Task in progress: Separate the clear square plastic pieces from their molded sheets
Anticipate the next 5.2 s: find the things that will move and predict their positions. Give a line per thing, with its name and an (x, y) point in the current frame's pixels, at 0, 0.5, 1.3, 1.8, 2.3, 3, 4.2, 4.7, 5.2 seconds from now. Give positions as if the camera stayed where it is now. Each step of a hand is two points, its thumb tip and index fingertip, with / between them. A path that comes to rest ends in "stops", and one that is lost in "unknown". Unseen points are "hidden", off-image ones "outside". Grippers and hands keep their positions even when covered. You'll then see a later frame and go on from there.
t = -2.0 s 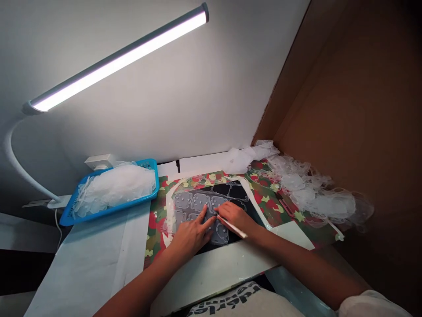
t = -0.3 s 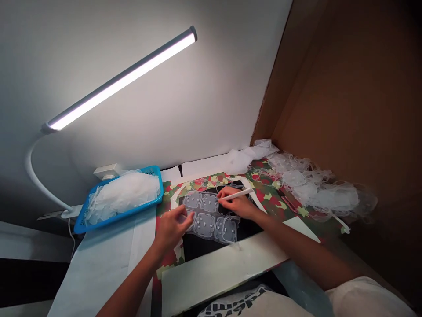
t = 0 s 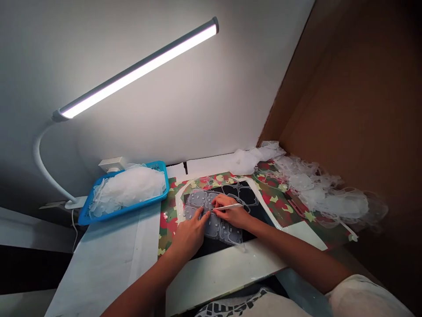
white craft knife: (228, 207) (228, 214) (245, 216) (234, 191) (241, 181) (212, 193) (245, 182) (226, 187) (221, 183)
clear molded plastic sheet: (216, 214) (216, 216) (223, 219) (223, 220) (218, 215) stops
bunch of clear square plastic pieces: hidden hidden hidden hidden (195, 244) hidden hidden hidden (201, 223)
left hand: (198, 227)/(209, 213) (197, 229)/(210, 213) (217, 196)/(215, 209) (216, 207)/(212, 213) (194, 227)/(190, 236) (187, 216)/(197, 202) (192, 204)/(200, 199) (203, 208)/(201, 207) (199, 220)/(199, 223)
right hand: (214, 210)/(217, 213) (215, 213)/(216, 217) (225, 211)/(227, 216) (217, 200)/(224, 202) (225, 187)/(230, 190) (200, 197)/(204, 199) (225, 180)/(227, 185) (207, 199)/(212, 201) (210, 187)/(216, 190)

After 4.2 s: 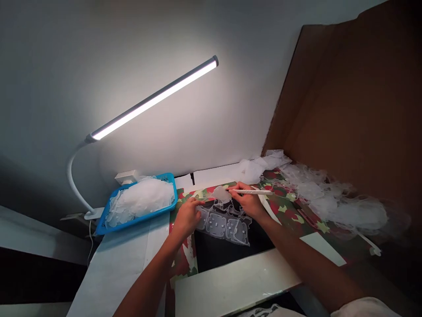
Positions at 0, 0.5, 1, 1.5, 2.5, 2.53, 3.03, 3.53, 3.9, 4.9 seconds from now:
white craft knife: (251, 191) (232, 196) (228, 193) (226, 195) (254, 206) (254, 206) (254, 206) (252, 209) (272, 202) (295, 263)
clear molded plastic sheet: (224, 222) (230, 225) (227, 224) (232, 226) (228, 211) stops
bunch of clear square plastic pieces: hidden hidden (210, 232) (213, 226) (209, 239) (210, 240) (211, 242) (219, 247) (231, 241) (227, 236)
left hand: (200, 213)/(208, 208) (211, 217)/(209, 217) (208, 229)/(208, 233) (210, 224)/(210, 228) (206, 227)/(210, 224) (206, 227)/(210, 225) (207, 229)/(212, 227) (210, 238)/(216, 231) (241, 238)/(238, 237) (235, 221)/(233, 223)
right hand: (231, 190)/(233, 194) (215, 208)/(219, 210) (217, 196)/(223, 200) (212, 204)/(217, 206) (232, 211)/(237, 217) (233, 211)/(237, 217) (234, 210)/(240, 215) (234, 221)/(239, 224) (252, 209)/(245, 211) (258, 226)/(247, 211)

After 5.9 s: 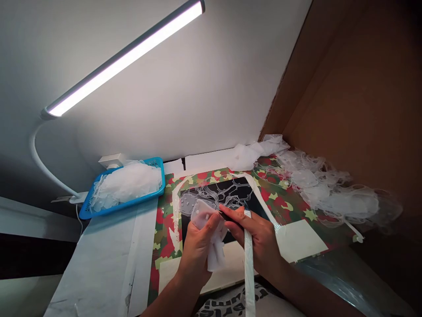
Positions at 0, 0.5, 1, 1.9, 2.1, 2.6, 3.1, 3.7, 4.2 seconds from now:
white craft knife: (249, 262) (250, 262) (254, 262) (245, 257) (245, 258) (254, 261) (251, 261) (266, 263) (273, 261)
left hand: (217, 214)/(220, 209) (218, 214)/(219, 213) (218, 216)/(216, 218) (217, 211)/(218, 211) (218, 210)/(218, 211) (218, 213)/(218, 213) (220, 214)/(220, 213) (223, 219)/(220, 221) (223, 220)/(220, 223)

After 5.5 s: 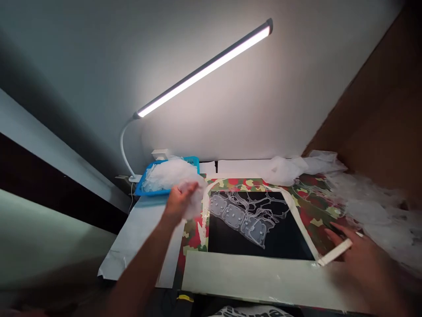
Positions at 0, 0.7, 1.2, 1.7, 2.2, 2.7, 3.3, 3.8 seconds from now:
white craft knife: (337, 252) (334, 244) (262, 246) (279, 254) (326, 267) (283, 240) (285, 247) (334, 232)
clear molded plastic sheet: (244, 217) (244, 217) (241, 205) (246, 214) (245, 211) (245, 210) (245, 208) (243, 206)
bunch of clear square plastic pieces: (192, 199) (164, 155) hidden hidden hidden hidden hidden hidden
left hand: (198, 183)/(199, 188) (170, 152)/(173, 154) (241, 232)/(246, 230) (240, 238)/(245, 231) (240, 240)/(249, 232) (242, 246)/(254, 237) (238, 242)/(253, 236) (234, 242)/(254, 237)
right hand: (324, 228)/(325, 225) (326, 221)/(324, 217) (250, 232)/(246, 223) (267, 235)/(264, 219) (313, 240)/(316, 242) (260, 235)/(263, 238) (259, 236)/(263, 242) (299, 213)/(300, 222)

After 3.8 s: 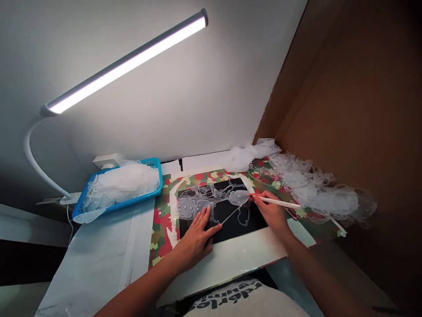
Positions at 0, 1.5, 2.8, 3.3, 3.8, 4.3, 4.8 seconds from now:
white craft knife: (277, 203) (251, 197) (251, 211) (255, 208) (264, 214) (230, 217) (224, 220)
bunch of clear square plastic pieces: (238, 198) (208, 222) (214, 221) (219, 225) (219, 227) hidden hidden
left hand: (206, 238)/(222, 227) (201, 219)/(202, 214) (224, 219)/(217, 212) (228, 224)/(223, 214) (226, 225)/(221, 223) (193, 236)/(207, 225) (194, 237)/(206, 224)
right hand: (254, 194)/(256, 201) (231, 200)/(237, 206) (229, 217)/(234, 222) (235, 210)/(239, 216) (245, 219)/(249, 224) (214, 220)/(217, 224) (210, 223)/(212, 226)

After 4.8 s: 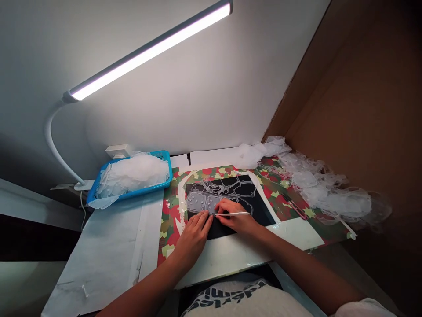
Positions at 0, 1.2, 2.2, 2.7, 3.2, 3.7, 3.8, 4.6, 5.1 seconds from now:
white craft knife: (232, 214) (269, 195) (243, 192) (245, 194) (249, 204) (258, 206) (256, 208) (260, 208) (265, 216)
clear molded plastic sheet: (214, 195) (220, 197) (231, 191) (236, 195) (244, 188) stops
bunch of clear square plastic pieces: hidden hidden (219, 210) (197, 217) (207, 216) (209, 213) (209, 214) (212, 224) (225, 222)
left hand: (201, 229)/(213, 218) (194, 227)/(210, 218) (217, 207)/(219, 209) (191, 208)/(184, 211) (206, 203)/(207, 202) (219, 212)/(207, 213) (219, 212)/(208, 214) (221, 220)/(216, 220) (234, 227)/(224, 215)
right hand: (219, 216)/(220, 219) (247, 189)/(250, 196) (226, 198)/(230, 201) (235, 195)/(238, 200) (229, 211)/(232, 214) (235, 211)/(239, 214) (233, 213)/(238, 217) (242, 208)/(243, 213) (238, 217)/(241, 224)

